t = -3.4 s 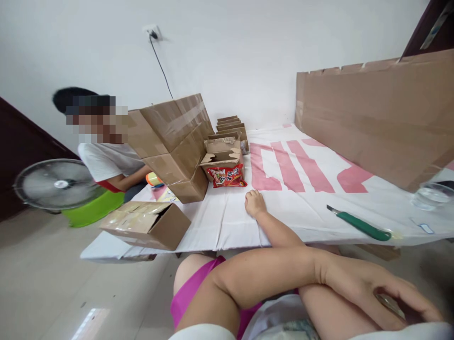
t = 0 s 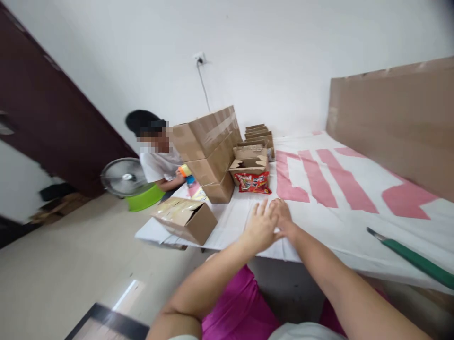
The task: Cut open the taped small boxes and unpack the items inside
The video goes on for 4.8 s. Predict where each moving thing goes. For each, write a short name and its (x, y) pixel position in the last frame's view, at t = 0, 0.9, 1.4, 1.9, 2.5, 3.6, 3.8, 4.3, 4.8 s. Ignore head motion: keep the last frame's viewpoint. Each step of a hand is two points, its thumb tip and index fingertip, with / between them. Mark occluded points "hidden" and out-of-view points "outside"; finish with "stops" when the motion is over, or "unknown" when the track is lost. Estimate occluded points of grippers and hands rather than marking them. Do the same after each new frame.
small taped cardboard box: (186, 220) (252, 218) (297, 225) (285, 223) (285, 230) stops
green utility knife: (411, 257) (411, 257) (411, 257) (394, 226) (286, 207) (283, 206) (283, 207) (296, 211) (314, 213)
left hand: (289, 237)/(282, 221) (232, 212)/(224, 203) (271, 209)/(268, 211) (265, 212)/(266, 213) (265, 212)/(269, 210) stops
right hand: (268, 207)/(270, 204) (292, 264)/(281, 240) (378, 257)/(375, 248) (384, 224)/(375, 211) (287, 206)/(276, 203) (287, 204)/(276, 202) (288, 206)/(276, 203) (294, 208)/(285, 209) (324, 205)/(305, 209)

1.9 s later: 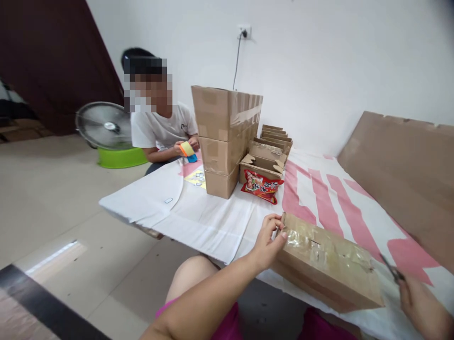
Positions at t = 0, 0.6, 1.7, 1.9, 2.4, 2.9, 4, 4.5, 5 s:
small taped cardboard box: (325, 263) (323, 273) (324, 273) (323, 272) (324, 270) (326, 270) (328, 269) (332, 266) (333, 266)
green utility knife: (406, 285) (321, 238) (316, 235) (316, 236) (335, 249) (361, 260) (417, 278) (422, 269) (413, 322)
left hand: (286, 232)/(284, 232) (286, 232)/(287, 230) (287, 232)/(287, 229) (287, 232)/(287, 230) (287, 232)/(288, 231) (287, 230)/(288, 230) (287, 231)/(292, 227) (298, 260)/(292, 216) (292, 277)/(287, 211)
right hand: (395, 279)/(385, 261) (316, 235)/(298, 224) (313, 230)/(296, 223) (312, 232)/(296, 224) (322, 239)/(306, 235) (361, 249)/(331, 243) (395, 267)/(368, 251) (406, 264)/(389, 246) (378, 291)/(369, 280)

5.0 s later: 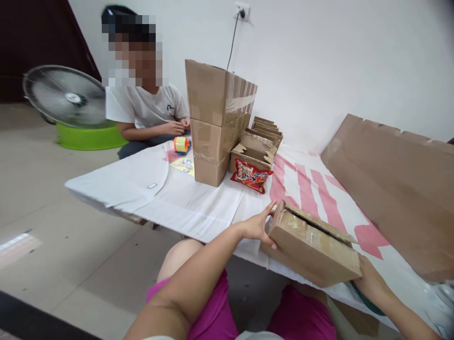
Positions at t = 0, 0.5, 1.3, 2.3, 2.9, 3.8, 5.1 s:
small taped cardboard box: (312, 246) (308, 220) (304, 231) (311, 234) (308, 233) (312, 233) (307, 231)
green utility knife: (369, 301) (369, 301) (369, 301) (369, 301) (369, 301) (370, 243) (323, 218)
left hand: (277, 255)/(275, 199) (281, 232)/(264, 188) (280, 241)/(272, 198) (281, 240)/(289, 228) (278, 233)/(286, 230) stops
right hand: (345, 265)/(338, 257) (342, 257)/(339, 243) (356, 254)/(353, 251) (346, 253)/(344, 262) (335, 237)/(329, 228) (367, 247)/(364, 234) (327, 223)/(315, 214)

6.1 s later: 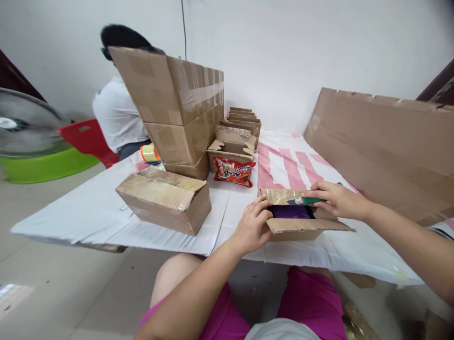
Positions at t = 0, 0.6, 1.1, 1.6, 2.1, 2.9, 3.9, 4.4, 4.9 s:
green utility knife: (311, 200) (308, 200) (309, 198) (308, 202) (306, 204) (305, 204) (310, 211) (345, 215) hidden
left hand: (269, 230)/(275, 221) (268, 230)/(275, 221) (268, 229)/(275, 222) (267, 229)/(274, 222) (268, 229)/(273, 221) (269, 229)/(273, 220) (264, 227)/(275, 219) (284, 206)/(275, 203) (277, 198)/(275, 200)
right hand: (315, 202)/(302, 198) (310, 202)/(297, 197) (309, 201)/(296, 197) (307, 204)/(294, 201) (306, 207)/(292, 202) (306, 207)/(292, 205) (304, 211)/(291, 206) (305, 212)/(293, 205) (308, 211)/(296, 205)

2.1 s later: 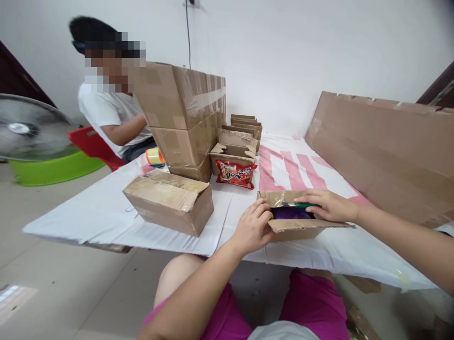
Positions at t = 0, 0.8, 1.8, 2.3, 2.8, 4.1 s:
left hand: (269, 230)/(274, 221) (270, 230)/(274, 221) (265, 228)/(276, 219) (285, 207)/(276, 204) (278, 200)/(275, 201) (272, 192)/(272, 195)
right hand: (306, 208)/(292, 203) (306, 208)/(292, 206) (305, 212)/(292, 207) (305, 213)/(293, 206) (308, 212)/(297, 206) (283, 202)/(285, 205)

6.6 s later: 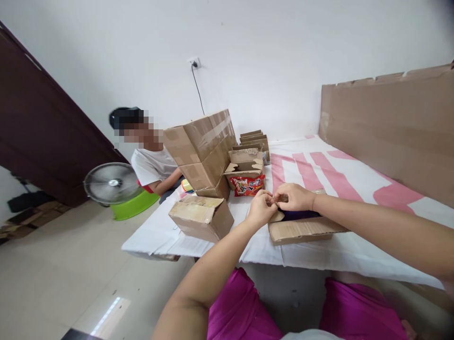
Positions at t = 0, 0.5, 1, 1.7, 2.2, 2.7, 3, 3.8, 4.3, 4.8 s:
left hand: (273, 205)/(274, 206) (271, 203)/(271, 206) (272, 205)/(272, 207) (273, 209)/(274, 209) (282, 203)/(281, 204) (277, 199)/(279, 201) (287, 199)/(284, 201) (274, 197)/(275, 202) (271, 199)/(271, 202) (271, 196)/(265, 201)
right hand: (280, 202)/(277, 204) (277, 202)/(275, 204) (282, 199)/(277, 199) (282, 198)/(279, 199) (284, 202)/(280, 199) (287, 214)/(290, 203) stops

